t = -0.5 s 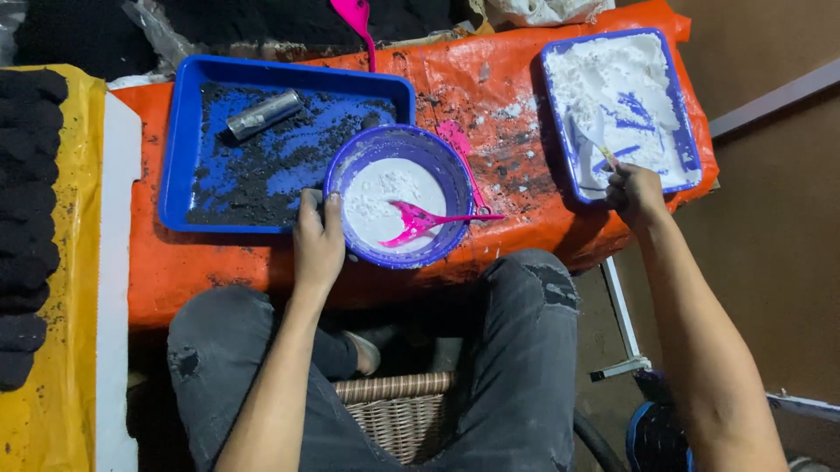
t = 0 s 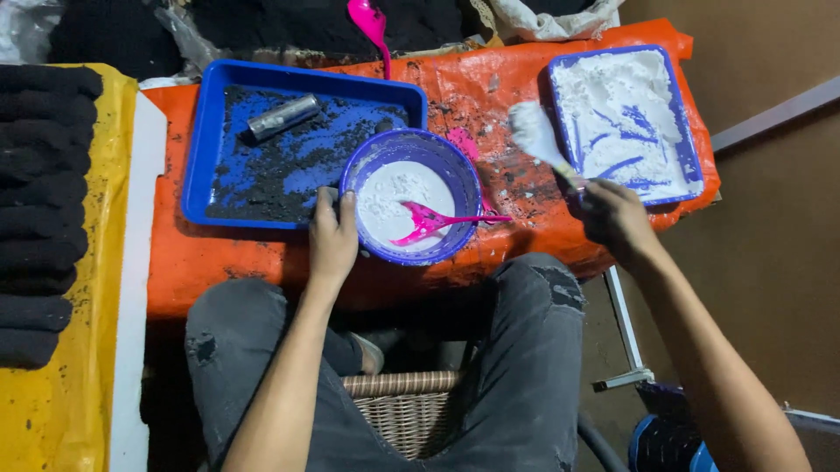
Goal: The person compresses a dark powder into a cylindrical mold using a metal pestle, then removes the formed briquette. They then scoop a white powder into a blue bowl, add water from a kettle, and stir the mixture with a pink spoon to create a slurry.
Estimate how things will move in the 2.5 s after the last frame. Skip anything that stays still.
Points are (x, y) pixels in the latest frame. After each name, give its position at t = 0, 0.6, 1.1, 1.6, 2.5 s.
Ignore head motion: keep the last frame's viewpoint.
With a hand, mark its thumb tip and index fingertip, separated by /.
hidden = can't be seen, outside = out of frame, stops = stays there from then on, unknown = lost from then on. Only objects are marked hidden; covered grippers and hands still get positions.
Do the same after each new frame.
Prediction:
white plastic scoop spoon: (543, 144) (461, 168) (463, 171) stops
right hand: (587, 185)/(576, 185) (522, 196)/(514, 205) (524, 198)/(516, 209) (525, 202)/(517, 205) (521, 205)/(515, 208)

